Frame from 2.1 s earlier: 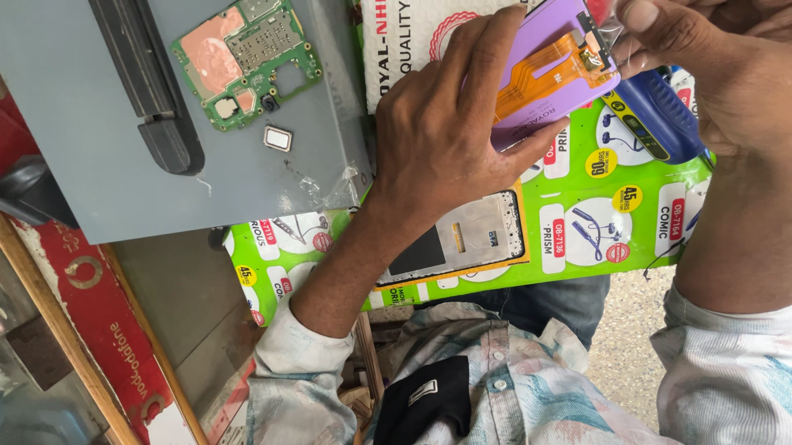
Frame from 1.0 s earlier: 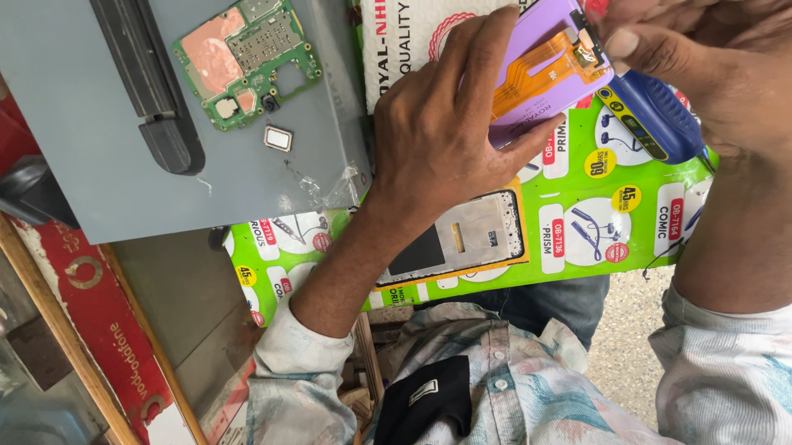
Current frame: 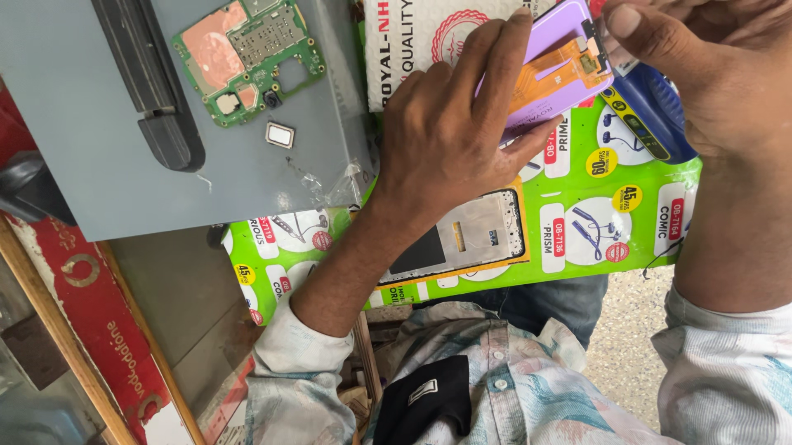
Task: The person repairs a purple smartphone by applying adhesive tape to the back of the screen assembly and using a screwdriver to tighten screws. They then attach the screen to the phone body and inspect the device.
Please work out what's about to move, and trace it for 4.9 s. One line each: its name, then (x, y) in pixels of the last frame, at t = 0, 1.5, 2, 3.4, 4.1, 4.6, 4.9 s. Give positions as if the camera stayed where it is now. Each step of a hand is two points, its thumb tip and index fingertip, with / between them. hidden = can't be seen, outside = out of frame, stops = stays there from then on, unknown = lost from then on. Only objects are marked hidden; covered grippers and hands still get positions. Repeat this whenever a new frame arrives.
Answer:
left hand: (541, 125)/(513, 24) (541, 131)/(518, 29) (545, 123)/(513, 25) (530, 133)/(520, 28) stops
right hand: (623, 26)/(629, 37) (628, 27)/(633, 30) (623, 40)/(632, 35) (632, 37)/(638, 44) (631, 41)/(636, 39) (627, 37)/(630, 36) (621, 48)/(615, 42)

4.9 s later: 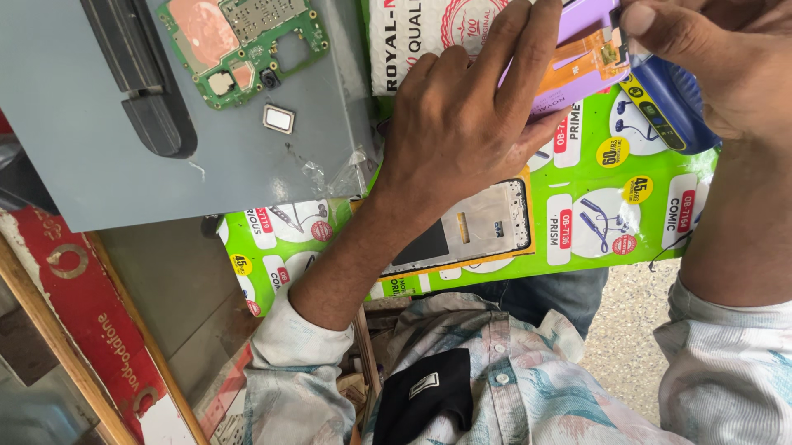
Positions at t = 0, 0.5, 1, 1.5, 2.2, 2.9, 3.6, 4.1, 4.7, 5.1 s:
purple phone screen assembly with orange flex cable: (564, 58) (563, 55) (562, 54) (563, 52) (557, 54) (536, 43) (537, 44) (539, 47) stops
left hand: (535, 119)/(539, 6) (538, 120)/(532, 2) (537, 116)/outside (535, 117)/outside (538, 116)/(519, 2) (557, 86)/outside (554, 92)/outside (564, 87)/outside (564, 92)/outside (558, 97)/outside
right hand: (643, 29)/(637, 22) (645, 28)/(622, 37) (638, 21)/(628, 7) (642, 5)/outside (642, 30)/(632, 22) (651, 12)/(634, 12) (672, 13)/(634, 24) (683, 8)/(632, 28) (674, 17)/(646, 25) (672, 20)/(643, 37)

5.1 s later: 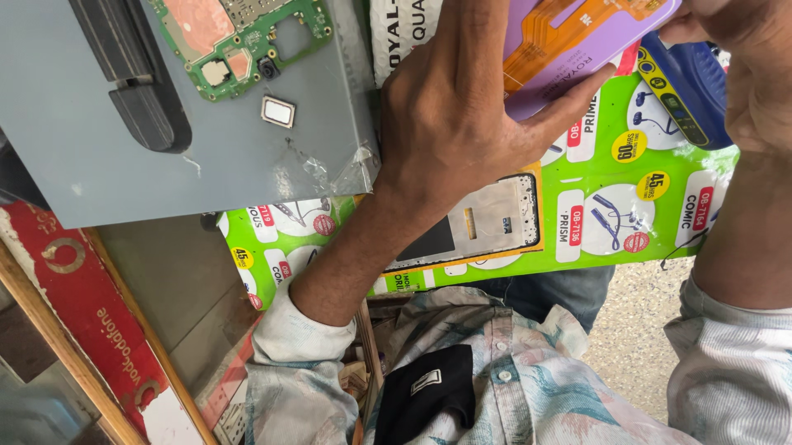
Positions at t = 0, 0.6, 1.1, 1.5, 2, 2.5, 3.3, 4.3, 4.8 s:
purple phone screen assembly with orange flex cable: (559, 35) (551, 35) (587, 69) (582, 63) (582, 63) (581, 61) (574, 59) (578, 69) (577, 100)
left hand: (576, 88)/outside (578, 79)/outside (577, 123)/outside (564, 124)/(595, 39) (575, 124)/(583, 44) (580, 123)/(595, 60) (557, 118)/(560, 52) (566, 105)/(531, 83) (583, 118)/(511, 130)
right hand: (699, 5)/(665, 23) (682, 23)/(641, 34) outside/(666, 7) (691, 5)/(685, 24) (685, 11)/(673, 22) (663, 27)/(661, 27) (620, 38)/(649, 29) (750, 56)/(686, 55) (652, 142)/(697, 89)

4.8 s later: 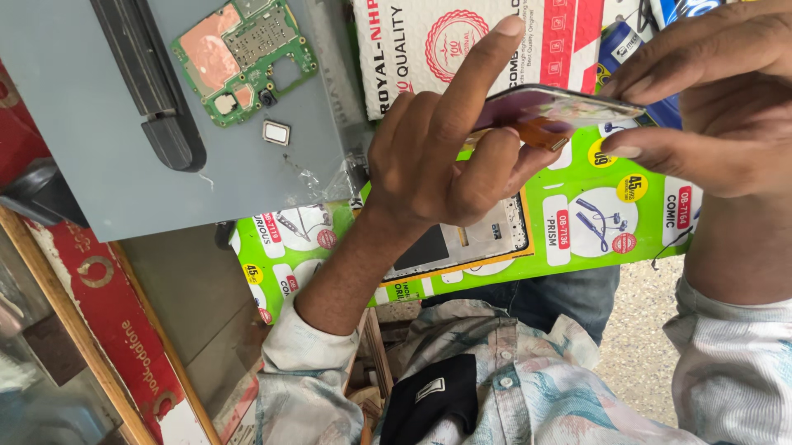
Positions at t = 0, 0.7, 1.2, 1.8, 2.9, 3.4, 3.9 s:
purple phone screen assembly with orange flex cable: (538, 111) (548, 104) (555, 98) (548, 89) (553, 94) (561, 87) (569, 92)
left hand: (542, 125)/(476, 138) (524, 112)/(529, 117) (533, 111)/(520, 117) (531, 111)/(519, 97) (516, 135)/(508, 62) (520, 129)/(532, 62) (520, 123)/(540, 65)
right hand: (615, 145)/(645, 96) (626, 85)/(644, 70) (619, 81)/(646, 57) (664, 43)/(641, 33) (652, 75)/(636, 59) (632, 76)/(636, 35) (618, 65)/(635, 41)

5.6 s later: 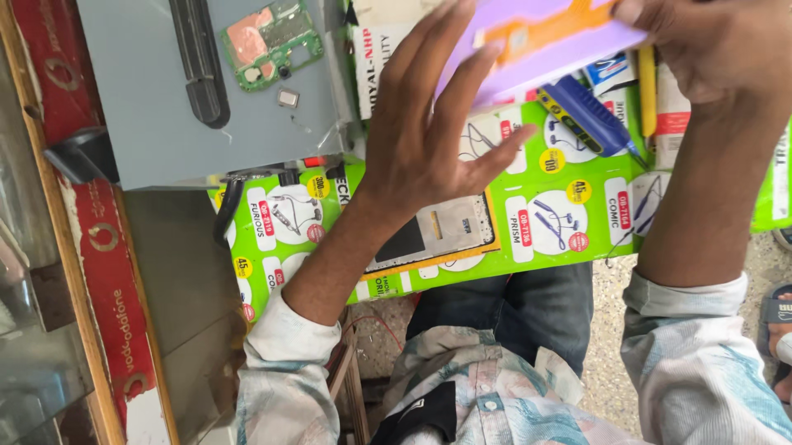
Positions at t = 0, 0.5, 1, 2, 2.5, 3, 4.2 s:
purple phone screen assembly with orange flex cable: (544, 35) outside (507, 43) hidden hidden (549, 120) (508, 141)
left hand: (512, 124)/(478, 54) (483, 72)/(455, 24) (464, 77)/(477, 63) (432, 269)/(423, 209) (407, 280)/(369, 240) (524, 171)/(518, 106) (483, 208)/(494, 181)
right hand: (622, 3)/outside (533, 49)/outside (548, 110)/(511, 39) unknown

